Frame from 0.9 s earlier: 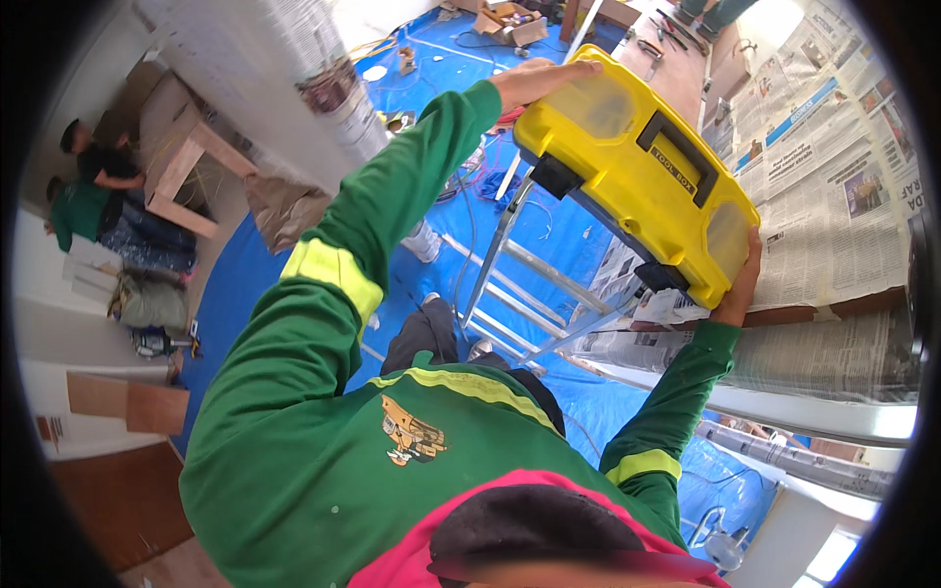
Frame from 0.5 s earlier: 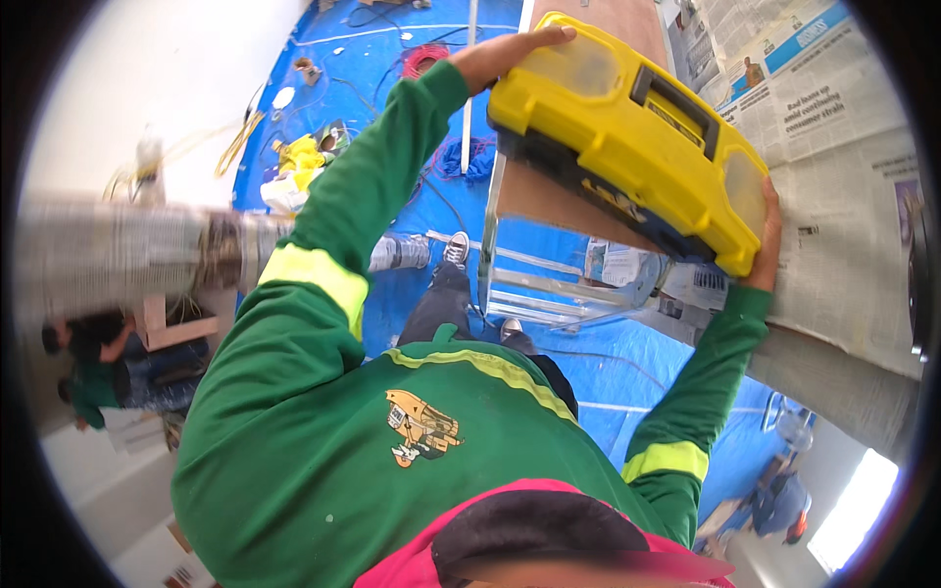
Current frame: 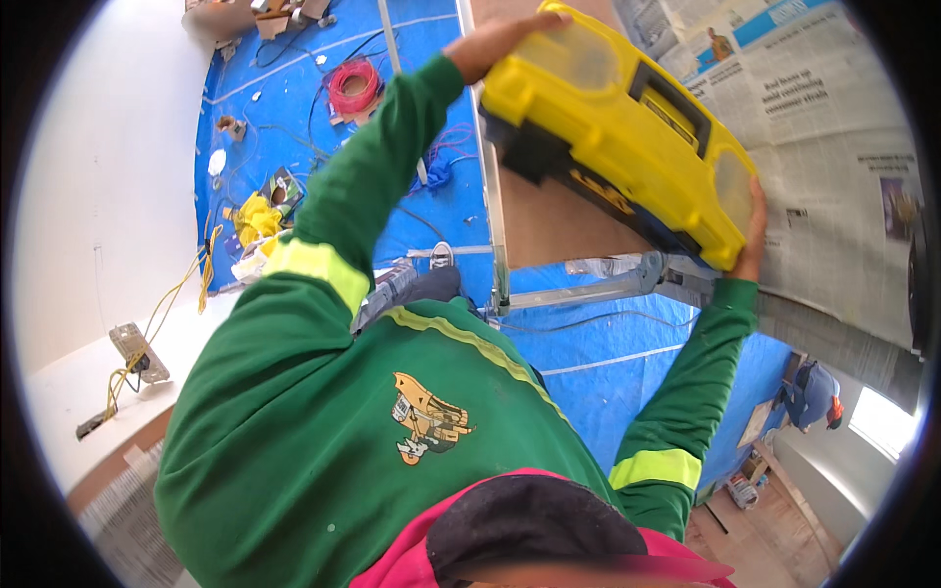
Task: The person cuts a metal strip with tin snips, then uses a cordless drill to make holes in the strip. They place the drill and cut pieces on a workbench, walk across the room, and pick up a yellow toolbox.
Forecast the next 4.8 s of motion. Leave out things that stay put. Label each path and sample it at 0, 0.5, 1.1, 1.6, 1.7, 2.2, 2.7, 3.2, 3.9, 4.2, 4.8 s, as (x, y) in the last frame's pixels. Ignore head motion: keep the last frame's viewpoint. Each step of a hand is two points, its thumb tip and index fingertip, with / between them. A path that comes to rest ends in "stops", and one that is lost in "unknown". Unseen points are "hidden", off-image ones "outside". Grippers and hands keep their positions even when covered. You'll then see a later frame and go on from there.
yellow toolbox: (620, 135) (613, 133) (615, 172) (628, 190) (624, 191) (579, 198) (552, 158) (416, 8) (196, 9) (184, 27) (214, 57)
left hand: (564, 24)/(564, 47) (564, 4)/(571, 28) (556, 57)/(531, 73) (562, 65)/(541, 70) (560, 67)/(539, 70) (508, 87)/(514, 101) (487, 66)/(497, 79) outside (157, 26)/(177, 29) (150, 54)/(166, 57) (186, 89)/(194, 97)
right hand: (755, 180)/(730, 166) (745, 197)/(719, 176) (745, 267)/(724, 249) (751, 271)/(737, 259) (746, 273)/(735, 261) (690, 214)/(681, 214) (680, 163)/(669, 165) (610, 11)/(606, 27) outside outside (233, 13)/(235, 21)

